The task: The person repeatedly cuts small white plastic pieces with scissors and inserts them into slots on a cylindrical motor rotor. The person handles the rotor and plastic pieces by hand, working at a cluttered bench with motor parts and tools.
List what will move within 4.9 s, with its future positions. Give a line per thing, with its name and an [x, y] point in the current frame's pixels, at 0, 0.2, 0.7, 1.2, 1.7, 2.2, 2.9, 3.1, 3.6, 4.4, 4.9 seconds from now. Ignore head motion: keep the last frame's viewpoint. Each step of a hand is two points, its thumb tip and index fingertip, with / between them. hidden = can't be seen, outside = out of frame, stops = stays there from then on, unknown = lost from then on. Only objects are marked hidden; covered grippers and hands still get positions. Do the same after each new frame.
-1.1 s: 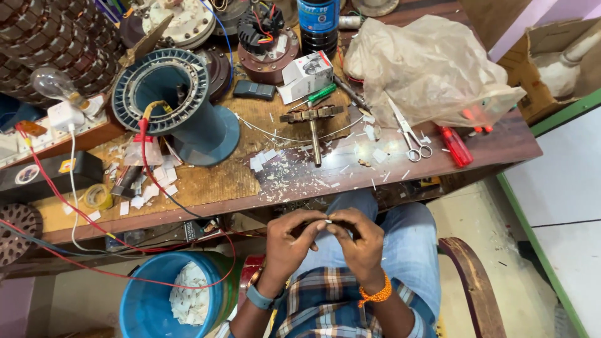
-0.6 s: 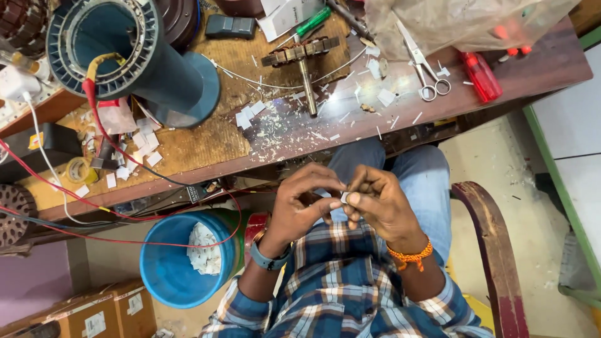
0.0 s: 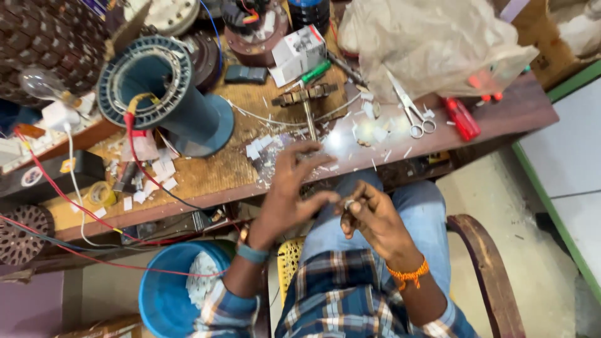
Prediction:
motor rotor with metal shaft: [305, 96] [305, 96] [314, 121] [315, 131] [315, 133] [316, 135] [309, 139] [315, 141] [318, 141] [299, 116] [299, 114]
small folded white plastic piece: [348, 204] [357, 207] [373, 170] [327, 148] [328, 145] [329, 142] [330, 144] [330, 143] hidden hidden [367, 140]
left hand: [336, 200]/[329, 163] [310, 123]/[313, 87] [312, 129]/[308, 102] [318, 147]/[313, 110] [318, 146]/[320, 123] [321, 147]/[323, 127] [320, 146]/[323, 118] [324, 149]/[327, 133] [312, 165]/[323, 131] [306, 127]/[305, 116] [304, 122]/[305, 107]
right hand: [353, 202]/[355, 203] [362, 205]/[365, 206] [377, 168]/[380, 163] [332, 147]/[333, 144] [338, 147]/[338, 144] [342, 141]/[336, 134] [335, 143]/[337, 133] [338, 143]/[338, 134] [338, 164]/[337, 160] [344, 167]/[331, 154] [374, 134]/[372, 122]

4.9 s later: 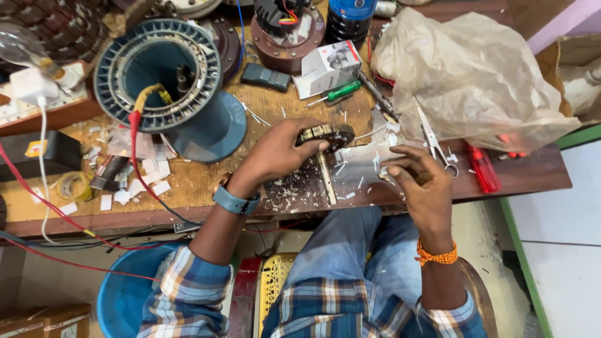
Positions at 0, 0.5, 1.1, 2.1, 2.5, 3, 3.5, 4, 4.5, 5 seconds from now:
motor rotor with metal shaft: [324, 137] [322, 142] [321, 138] [335, 136] [334, 143] [323, 174] [320, 179] [321, 180] [320, 186] [329, 152]
small folded white plastic piece: [384, 173] [340, 143] [335, 144] hidden hidden hidden hidden hidden hidden hidden
left hand: [326, 146]/[328, 128] [324, 153]/[327, 135] [325, 148]/[326, 127] [335, 148]/[331, 123] [334, 158]/[337, 124] [318, 192]/[314, 160] [319, 189]/[308, 168] [327, 194]/[316, 175] [317, 204]/[312, 181] [306, 160]/[322, 142]
right hand: [392, 168]/[393, 156] [345, 142]/[354, 139] [347, 146]/[342, 137] [357, 150]/[343, 140] [348, 153]/[349, 136] [330, 184]/[333, 157] [329, 183]/[326, 163] [341, 184]/[335, 165] [342, 192]/[335, 178] [406, 179]/[415, 166]

